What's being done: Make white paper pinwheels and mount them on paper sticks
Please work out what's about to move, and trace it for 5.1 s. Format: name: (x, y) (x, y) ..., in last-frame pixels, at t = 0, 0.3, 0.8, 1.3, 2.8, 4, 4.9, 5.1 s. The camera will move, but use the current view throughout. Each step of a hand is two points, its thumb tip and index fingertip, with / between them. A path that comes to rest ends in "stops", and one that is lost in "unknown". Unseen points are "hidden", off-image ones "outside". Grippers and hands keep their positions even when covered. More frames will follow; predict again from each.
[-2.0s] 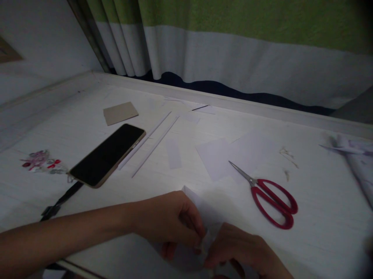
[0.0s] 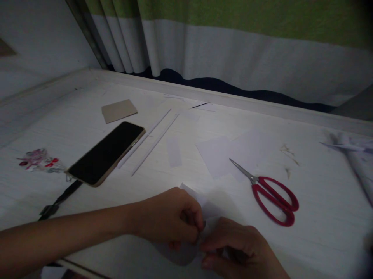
white paper pinwheel: (204, 231) (204, 231) (203, 231) (209, 231) (211, 231) (214, 239) (215, 231) (212, 230)
left hand: (196, 239)/(201, 241) (196, 238)/(201, 241) (196, 238)/(203, 243) (203, 246)/(208, 252) outside/(210, 262) (209, 277)/(209, 252) (215, 253)/(205, 236) (207, 225)/(215, 225)
right hand: (201, 263)/(199, 256) (200, 262)/(199, 258) (200, 263)/(201, 248) (212, 269)/(211, 237) (231, 276)/(218, 237) (231, 235)/(215, 227) (218, 251)/(215, 237) (217, 258)/(214, 243)

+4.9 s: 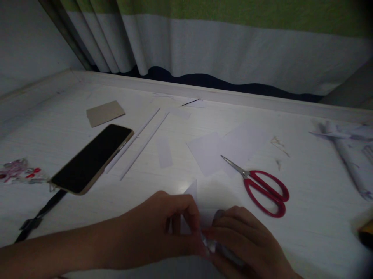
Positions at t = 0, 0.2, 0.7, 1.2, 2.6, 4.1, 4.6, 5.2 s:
white paper pinwheel: (204, 231) (201, 231) (207, 241) (209, 242) (208, 248) (204, 255) (201, 255) (208, 250)
left hand: (203, 254)/(195, 237) (195, 226)/(204, 225) (203, 245)/(213, 236) (204, 241)/(202, 244) (199, 237)/(200, 250) (198, 239)/(203, 251) (195, 238)/(202, 252) (205, 233)/(205, 248)
right hand: (207, 252)/(203, 238) (207, 258)/(203, 243) outside/(204, 267) (219, 254)/(209, 245) (229, 257)/(211, 251) (222, 256)/(209, 264) (219, 258)/(204, 258) (220, 250)/(205, 250)

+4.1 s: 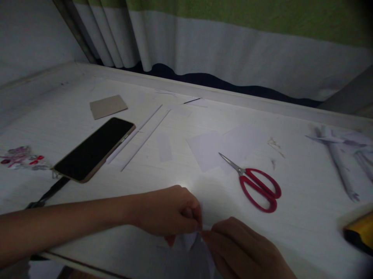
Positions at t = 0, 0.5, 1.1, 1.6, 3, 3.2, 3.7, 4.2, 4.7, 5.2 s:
white paper pinwheel: (198, 242) (195, 242) (202, 236) (208, 218) (229, 221) (230, 221) (229, 217) (228, 216) (229, 209) (232, 191)
left hand: (193, 227)/(198, 238) (190, 226)/(196, 239) (200, 222)/(199, 235) (216, 254)/(209, 220) (230, 239)/(234, 215) (226, 240)/(237, 214) (233, 246)/(235, 214) (243, 260)/(241, 213) (245, 257)/(249, 199) (239, 218)/(236, 201)
right hand: (215, 242)/(202, 250) (212, 244)/(198, 244) (213, 237)/(199, 237) (219, 229)/(218, 202) (225, 231)/(225, 216) (230, 225)/(229, 216) (236, 224)/(234, 210) (234, 229)/(234, 217) (232, 219)/(234, 213) (240, 210)/(246, 209)

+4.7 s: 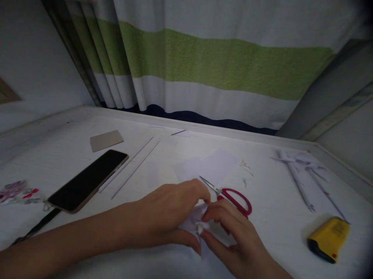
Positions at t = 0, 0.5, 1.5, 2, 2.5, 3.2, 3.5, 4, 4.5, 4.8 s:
white paper pinwheel: (198, 221) (202, 207) (202, 205) (204, 208) (203, 208) (199, 214) (199, 218) (204, 219) (200, 229) (200, 226)
left hand: (205, 255)/(207, 209) (204, 227)/(205, 215) (205, 212)/(206, 209) (203, 208)/(198, 213) (203, 209)/(199, 214) (186, 189)/(199, 185) (181, 194)/(197, 194) (168, 210)/(182, 219) (179, 219)/(181, 221) (182, 225)/(186, 230)
right hand: (205, 234)/(203, 225) (210, 224)/(211, 220) (207, 226)/(210, 216) (205, 227)/(206, 219) (204, 230)/(212, 226) (215, 237)/(214, 224) (224, 234)/(213, 221) (237, 234)/(222, 218) (228, 255)/(220, 232) (220, 249)/(216, 229)

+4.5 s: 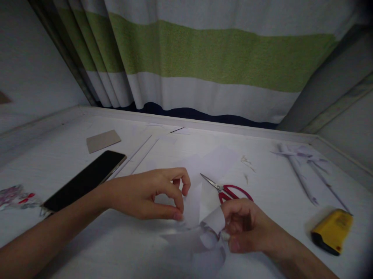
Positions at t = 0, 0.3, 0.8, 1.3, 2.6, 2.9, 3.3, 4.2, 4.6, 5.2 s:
white paper pinwheel: (201, 229) (201, 225) (201, 231) (204, 228) (200, 231) (197, 236) (191, 244) (187, 254) stops
left hand: (179, 219)/(181, 222) (183, 226)/(187, 230) (189, 229)/(193, 241) (192, 238)/(194, 250) (184, 228)/(195, 240) (182, 228)/(188, 238) (182, 236)/(187, 243) (177, 245)/(182, 258) stops
right hand: (231, 255)/(222, 230) (222, 248)/(218, 228) (214, 255)/(211, 234) (213, 245)/(212, 224) (210, 250)/(209, 234) (205, 253)/(204, 238) (197, 251)/(200, 238) (195, 260)/(198, 250) (193, 261)/(197, 252) (192, 259)/(196, 250)

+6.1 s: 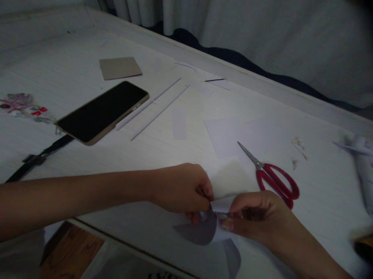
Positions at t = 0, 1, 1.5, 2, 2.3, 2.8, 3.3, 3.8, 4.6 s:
white paper pinwheel: (214, 219) (214, 219) (213, 220) (217, 213) (217, 213) (221, 209) (245, 191) (241, 193) (245, 189)
left hand: (207, 209)/(213, 224) (205, 208)/(211, 226) (205, 209)/(209, 224) (209, 199)/(218, 195) (212, 201)/(217, 194) (214, 201)/(225, 193) (242, 189)/(223, 144) (241, 210)/(248, 191) (245, 219)/(254, 190)
right hand: (220, 228)/(227, 223) (217, 228)/(223, 230) (217, 228)/(222, 226) (225, 218)/(229, 222) (225, 218)/(230, 219) (225, 217)/(227, 210) (249, 205)/(252, 192) (244, 212)/(249, 200) (243, 201)/(246, 196)

